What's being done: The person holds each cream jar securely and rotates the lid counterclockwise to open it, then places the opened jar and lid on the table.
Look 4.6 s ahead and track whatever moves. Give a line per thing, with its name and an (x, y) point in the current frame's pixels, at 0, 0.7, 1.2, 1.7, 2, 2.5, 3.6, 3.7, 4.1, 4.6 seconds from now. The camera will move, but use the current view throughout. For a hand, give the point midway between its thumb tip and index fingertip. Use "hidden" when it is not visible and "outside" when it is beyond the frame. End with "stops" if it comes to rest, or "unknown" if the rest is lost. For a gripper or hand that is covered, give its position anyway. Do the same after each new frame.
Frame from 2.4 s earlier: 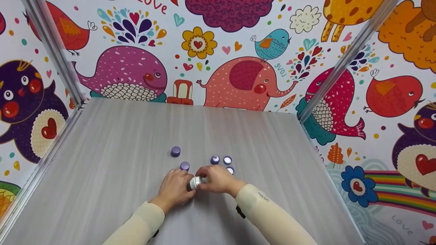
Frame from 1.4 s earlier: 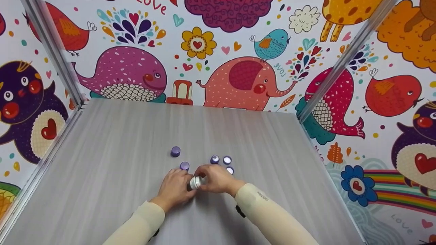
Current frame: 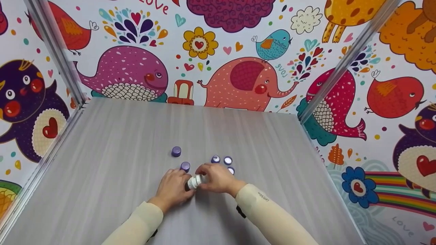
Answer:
right hand: (198, 182) (203, 182) (202, 183) (203, 184) (202, 184) (206, 186) stops

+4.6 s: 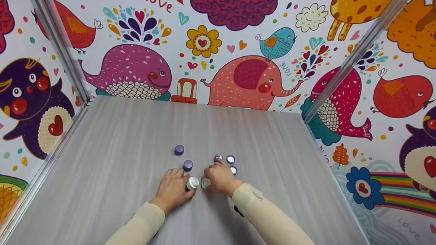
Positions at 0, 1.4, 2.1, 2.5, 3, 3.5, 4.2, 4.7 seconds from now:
left hand: (191, 188) (190, 187) (187, 187) (180, 175) (184, 170) stops

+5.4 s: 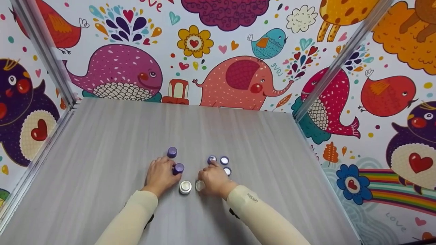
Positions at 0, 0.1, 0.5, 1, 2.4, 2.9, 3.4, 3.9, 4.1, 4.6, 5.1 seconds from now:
purple cream jar with lid: (178, 169) (178, 169) (178, 169) (178, 168) (189, 167) stops
left hand: (177, 174) (177, 174) (177, 174) (177, 173) (186, 173) (187, 174) stops
right hand: (202, 189) (202, 189) (201, 188) (201, 177) (191, 171) (192, 171) (193, 170) stops

